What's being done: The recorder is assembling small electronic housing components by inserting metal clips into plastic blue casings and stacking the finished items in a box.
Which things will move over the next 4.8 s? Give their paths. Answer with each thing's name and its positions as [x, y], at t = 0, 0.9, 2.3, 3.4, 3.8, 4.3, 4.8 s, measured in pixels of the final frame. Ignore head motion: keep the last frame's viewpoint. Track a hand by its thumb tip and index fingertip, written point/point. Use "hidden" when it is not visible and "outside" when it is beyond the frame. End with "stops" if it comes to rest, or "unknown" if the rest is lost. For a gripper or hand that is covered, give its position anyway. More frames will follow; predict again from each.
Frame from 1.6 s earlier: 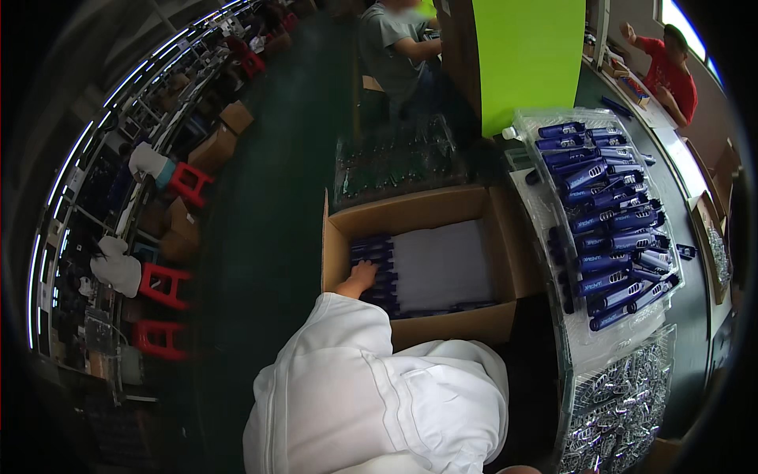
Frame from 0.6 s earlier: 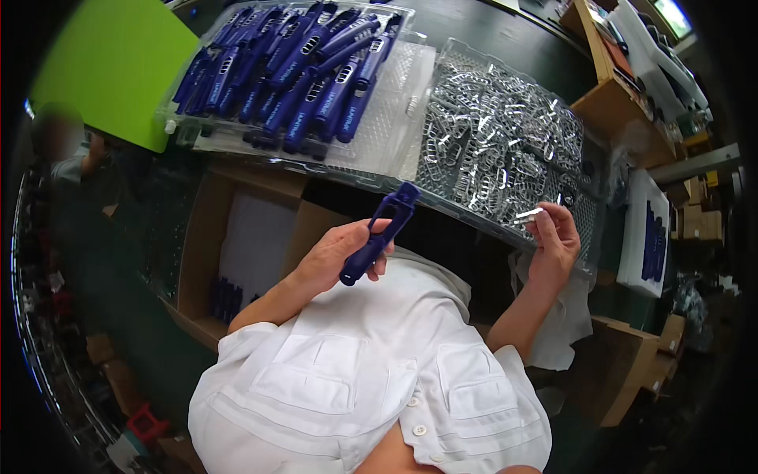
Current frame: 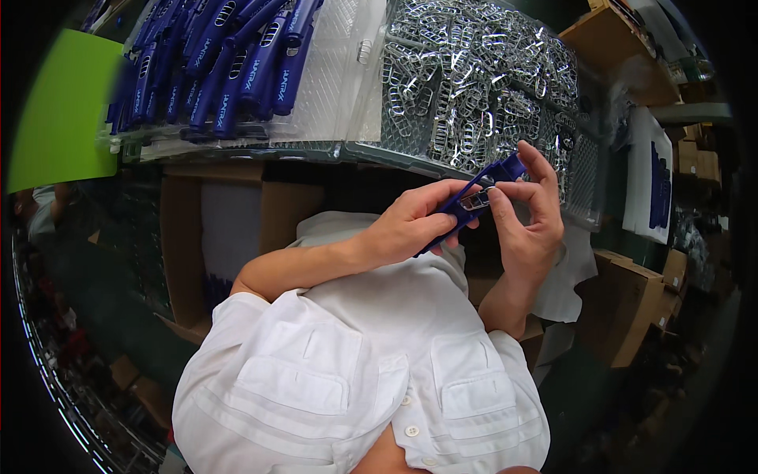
blue plastic casing: [470, 201] [470, 188] [491, 185] [500, 167] outside hidden hidden
silver metal clip: [477, 200] [464, 194] [505, 183] [505, 169] outside hidden hidden
left hand: [455, 221]/[478, 190] [455, 205]/[465, 180] [464, 215]/[479, 159] [462, 199]/[482, 167] outside [195, 186]/[199, 167] [200, 299]/[199, 296]
right hand: [497, 188]/[503, 182] [482, 178]/[521, 146] [528, 195]/[521, 146] [528, 177]/[522, 132] [543, 166]/[541, 132] [560, 153]/[565, 135] [542, 106]/[541, 95]

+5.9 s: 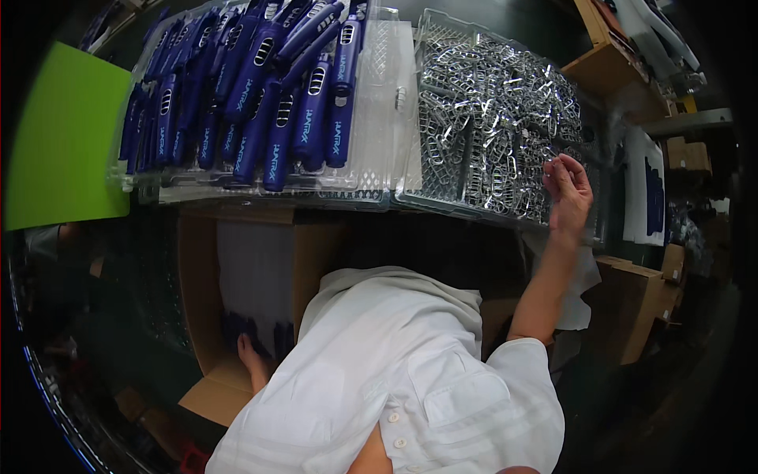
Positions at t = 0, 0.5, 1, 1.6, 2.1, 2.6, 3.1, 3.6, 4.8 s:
blue plastic casing: hidden [290, 272] [474, 235] [474, 222] [478, 217] [488, 231] [490, 226] [485, 228] hidden
silver metal clip: hidden [545, 187] [501, 233] [479, 228] [494, 224] [510, 221] [522, 223] [525, 224] hidden
left hand: [244, 331]/[243, 329] [274, 279]/[315, 253] [476, 254]/[496, 227] [468, 239]/[484, 222] [473, 227]/[482, 231] [479, 259]/[492, 217] [484, 255]/[498, 215] [488, 253]/[505, 213] [337, 251]/[358, 245]
right hand: [559, 162]/[562, 154] [555, 188]/[557, 178] [520, 221]/[525, 214] [496, 213]/[503, 205] [485, 213]/[493, 200] [525, 228]/[534, 185] [539, 232]/[531, 174] [544, 232]/[534, 174] [559, 201]/[566, 183]

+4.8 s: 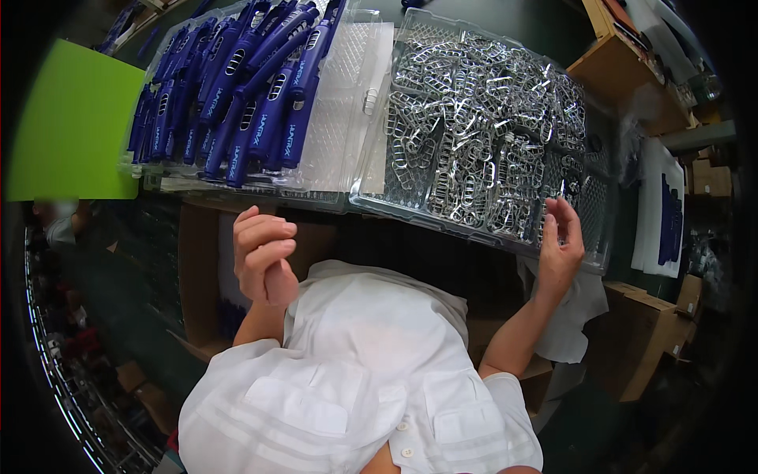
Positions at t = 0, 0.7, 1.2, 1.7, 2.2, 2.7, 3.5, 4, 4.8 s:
blue plastic casing: hidden hidden hidden [239, 267] [413, 218] [406, 237] [429, 246] [425, 236] [430, 237]
silver metal clip: hidden hidden hidden hidden [447, 241] [458, 237] [427, 246] [418, 243] [425, 241]
left hand: [270, 243]/[286, 240] [271, 329]/[267, 326] [276, 330]/[267, 325] [228, 269]/[238, 253] [429, 250]/[427, 211] [407, 253]/[420, 211] [418, 263]/[434, 235] [414, 257]/[426, 233] [417, 242]/[429, 234]
right hand: [550, 217]/[560, 196] [549, 166]/[545, 150] [543, 163]/[549, 163] [557, 207]/[554, 196] [461, 240]/[463, 224] [475, 235]/[479, 222] [444, 229]/[449, 227] [436, 229]/[441, 224] [433, 229]/[441, 215]

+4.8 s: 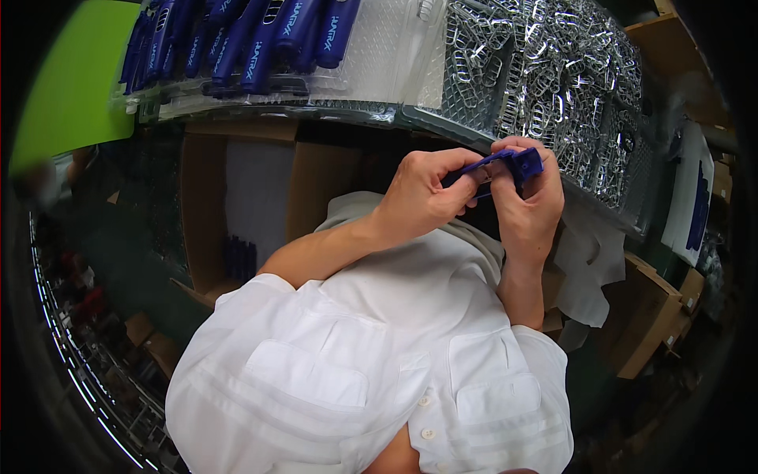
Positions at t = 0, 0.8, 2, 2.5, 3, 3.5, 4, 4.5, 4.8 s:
blue plastic casing: [491, 172] [529, 189] outside hidden hidden hidden hidden hidden hidden
silver metal clip: [484, 177] [541, 189] outside hidden hidden hidden hidden hidden hidden
blue plastic casing: hidden hidden hidden hidden hidden hidden hidden [230, 257] [236, 213]
silver metal clip: hidden hidden hidden hidden hidden hidden hidden [599, 131] [577, 151]
left hand: [475, 176]/[487, 169] [491, 214]/[513, 166] outside [272, 159]/[297, 133] [236, 249]/[239, 247] [258, 268]/[248, 260] [255, 270]/[243, 268] [233, 256]/[226, 257] [221, 218]/[229, 198]
right hand: [497, 163]/[508, 147] [567, 204]/[562, 138] [596, 176]/[591, 134] [605, 189]/[617, 170] [602, 112]/[603, 99] [629, 136]/[627, 125] [603, 135]/[604, 122] [613, 138]/[616, 128] [594, 150]/[597, 142]

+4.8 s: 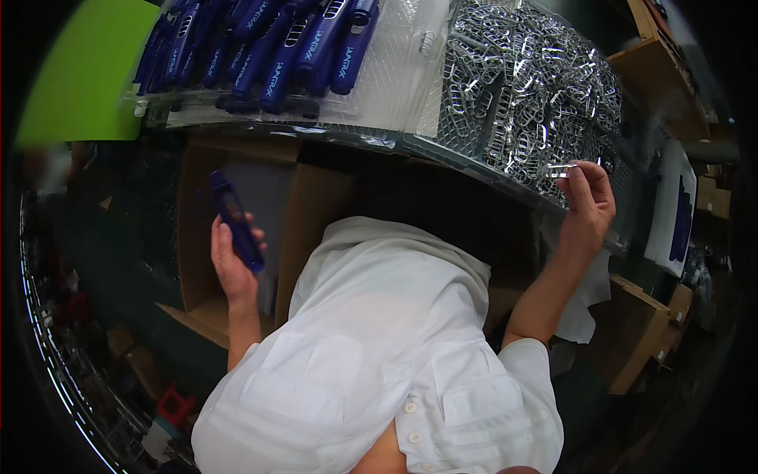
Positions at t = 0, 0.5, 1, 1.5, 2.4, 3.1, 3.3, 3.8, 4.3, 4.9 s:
blue plastic casing: [237, 222] [466, 217] [459, 204] [468, 211] [513, 207] [529, 202] [534, 199] [586, 36] outside hidden
silver metal clip: [560, 171] [478, 212] [460, 207] [463, 213] [525, 209] [534, 205] [539, 203] [595, 24] hidden hidden
left hand: [221, 226]/[231, 207] [446, 230]/[468, 203] [437, 224]/[458, 198] [447, 224]/[465, 204] [472, 226]/[497, 184] [478, 230]/[507, 198] [484, 227]/[515, 198] [570, 73]/[581, 34] [343, 167]/[359, 165] [286, 258]/[282, 251]
right hand: [576, 169]/[578, 162] [500, 204]/[506, 198] [484, 198]/[492, 199] [479, 202]/[493, 174] [544, 226]/[553, 166] [557, 214]/[559, 155] [564, 210]/[568, 153] [593, 189]/[593, 155] [580, 181]/[588, 161] [597, 143]/[600, 133]

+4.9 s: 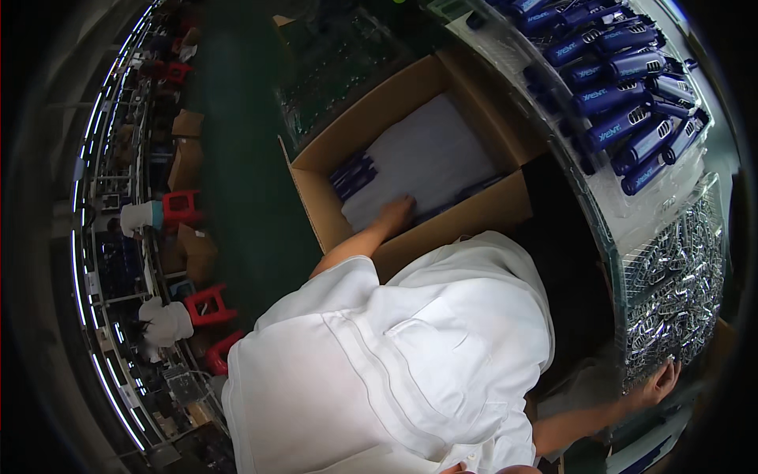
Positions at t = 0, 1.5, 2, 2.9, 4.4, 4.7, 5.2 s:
blue plastic casing: hidden [538, 253] [600, 340] [603, 331] [619, 362] [621, 363] [626, 365]
silver metal clip: hidden [635, 370] [614, 352] [602, 330] [622, 367] [626, 367] [628, 370]
left hand: [411, 212]/[412, 203] [541, 224]/[556, 250] [584, 342]/[608, 337] [582, 332]/[600, 328] [591, 355]/[630, 347] [589, 360]/[630, 348] [590, 363]/[630, 354]
right hand: [667, 362]/[673, 358] [641, 372]/[652, 362] [620, 358]/[630, 357] [613, 332]/[622, 336] [621, 385]/[645, 353] [626, 384]/[649, 353] [631, 386]/[653, 352]

